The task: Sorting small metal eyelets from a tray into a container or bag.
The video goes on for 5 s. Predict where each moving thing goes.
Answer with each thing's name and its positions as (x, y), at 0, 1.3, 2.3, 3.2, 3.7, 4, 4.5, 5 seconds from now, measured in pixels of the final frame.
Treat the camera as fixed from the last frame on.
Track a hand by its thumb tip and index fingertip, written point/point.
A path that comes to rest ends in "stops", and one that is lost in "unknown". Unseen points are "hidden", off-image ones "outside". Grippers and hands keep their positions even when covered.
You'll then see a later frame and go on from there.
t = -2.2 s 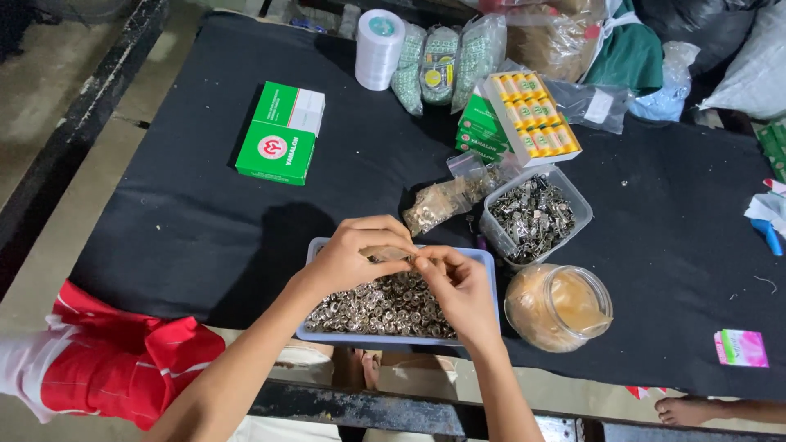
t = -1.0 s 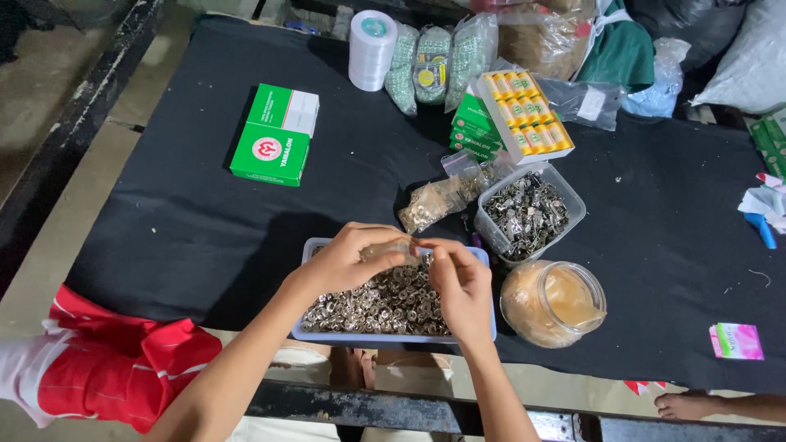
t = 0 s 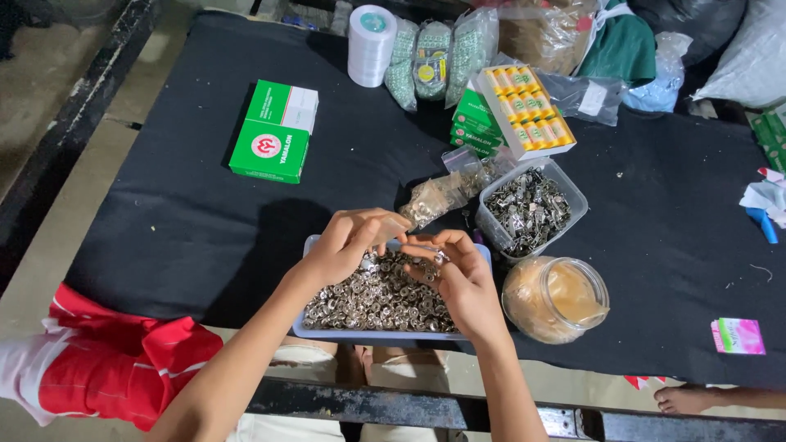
small clear plastic bag: (383, 235) (389, 245) (391, 238) (379, 226) (392, 249) (392, 245) (389, 237) (392, 246)
left hand: (378, 217)/(407, 233) (408, 246)/(417, 240) (400, 237)/(418, 231) (378, 216)/(403, 219) (411, 256)/(419, 239) (408, 248)/(416, 239) (390, 225)/(414, 230) (397, 237)/(416, 242)
right hand: (440, 272)/(430, 244) (433, 259)/(427, 255) (429, 258)/(417, 250) (382, 268)/(375, 262) (424, 247)/(417, 245) (425, 246)/(417, 248) (413, 289)/(417, 262) (393, 301)/(400, 268)

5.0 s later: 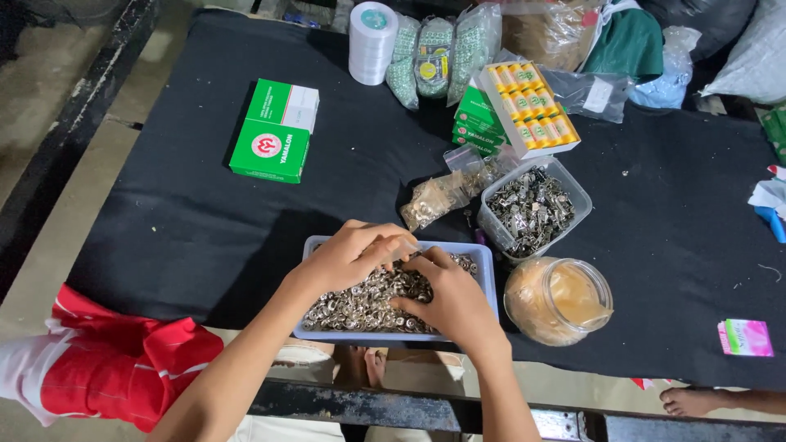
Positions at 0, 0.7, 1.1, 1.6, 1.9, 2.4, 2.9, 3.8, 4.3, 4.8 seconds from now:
small clear plastic bag: (391, 248) (391, 255) (387, 261) (389, 249) (385, 244) (359, 278) (355, 277) (348, 270) stops
left hand: (396, 239)/(415, 245) (405, 259)/(414, 247) (407, 264)/(415, 251) (411, 253)/(415, 247) (408, 246)/(414, 247) (369, 282)/(379, 261) (360, 278)/(372, 259) (350, 271)/(365, 256) (357, 272)/(369, 259) (354, 271)/(367, 263)
right hand: (392, 304)/(400, 270) (436, 285)/(414, 270) (459, 287)/(439, 277) (454, 292)/(442, 285) (445, 297)/(437, 290) (447, 298)/(441, 291) (425, 314)/(427, 279) (424, 297)/(426, 281) (434, 285)/(433, 276) (434, 288)/(433, 277)

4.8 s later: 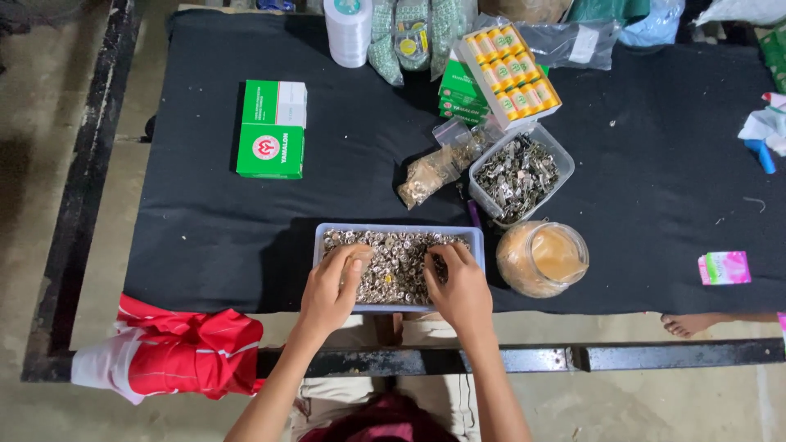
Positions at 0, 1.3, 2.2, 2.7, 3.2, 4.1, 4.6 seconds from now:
small clear plastic bag: (356, 262) (357, 254) (361, 263) (369, 254) (368, 254) (367, 253) (371, 265)
left hand: (360, 258)/(370, 248) (358, 255)/(366, 247) (370, 268)/(376, 251) (377, 257)/(387, 241) (377, 254)/(380, 238) (366, 253)/(380, 240) (392, 270)/(392, 242)

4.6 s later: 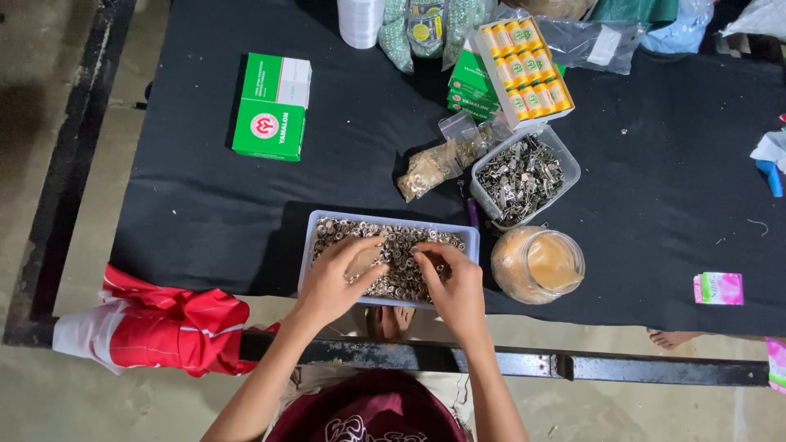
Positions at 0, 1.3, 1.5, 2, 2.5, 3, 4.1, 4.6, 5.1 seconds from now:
small clear plastic bag: (362, 260) (374, 269) (377, 271) (372, 272) (382, 271) (383, 275) (362, 237) (359, 242) (365, 261)
left hand: (382, 267)/(386, 238) (388, 271)/(399, 255) (391, 274)/(400, 258) (394, 272)/(401, 260) (398, 279)/(402, 254) (396, 287)/(408, 253) (363, 237)/(377, 229) (360, 241)/(376, 235) (383, 262)/(388, 238)
right hand: (419, 255)/(417, 247) (400, 271)/(399, 261) (402, 271)/(400, 261) (404, 275)/(401, 266) (411, 266)/(410, 258) (404, 275)/(396, 270) (383, 279)/(408, 231) (377, 270)/(392, 240) (396, 258)/(398, 243)

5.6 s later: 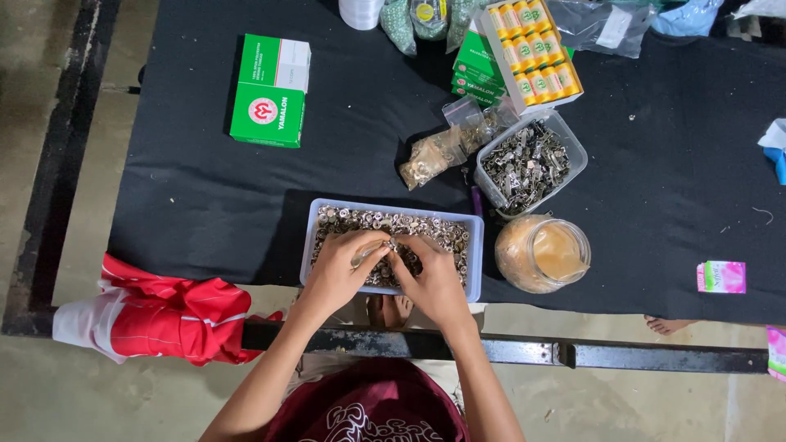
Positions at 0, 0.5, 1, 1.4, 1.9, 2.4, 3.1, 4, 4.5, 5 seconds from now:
small clear plastic bag: (367, 252) (368, 252) (370, 254) (370, 256) (368, 256) (367, 258) (363, 255) (374, 254) (379, 258) (378, 265)
left hand: (384, 248)/(392, 236) (382, 245)/(394, 236) (384, 252)/(392, 240) (380, 254)/(395, 238) (379, 257)/(391, 239) (385, 258)/(392, 242) (382, 256)/(392, 242) (391, 266)/(395, 236) (392, 269)/(398, 232) (392, 280)/(400, 230)
right hand: (389, 252)/(392, 237) (399, 244)/(395, 237) (394, 253)/(397, 247) (391, 255)/(395, 247) (390, 258)/(391, 249) (391, 261)/(395, 252) (395, 261)/(396, 255) (402, 251)/(401, 246) (397, 259)/(395, 254) (393, 264)/(388, 261)

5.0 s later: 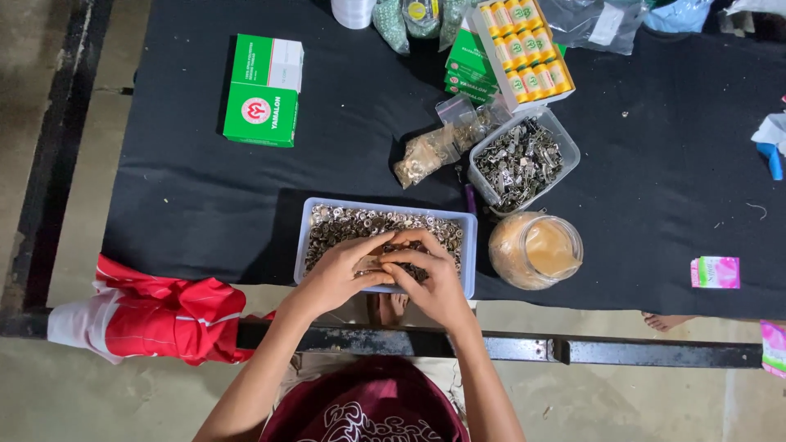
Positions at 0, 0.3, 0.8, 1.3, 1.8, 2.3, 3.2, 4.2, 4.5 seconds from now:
small clear plastic bag: (371, 263) (368, 262) (343, 239) (356, 235) (365, 226) (364, 239) (363, 240) (353, 235) (370, 252)
left hand: (385, 278)/(393, 228) (380, 278)/(394, 220) (363, 232)/(364, 224) (358, 240)/(353, 241) (369, 232)/(376, 228) (388, 259)/(383, 225) (379, 250)/(386, 228) (359, 245)/(357, 234) (366, 256)/(371, 262)
right hand: (386, 262)/(380, 259) (374, 270)/(374, 267) (432, 248)/(422, 231) (381, 273)/(415, 233) (390, 256)/(411, 226) (406, 264)/(397, 224) (407, 255)/(400, 230) (414, 255)/(403, 242) (393, 278)/(390, 279)

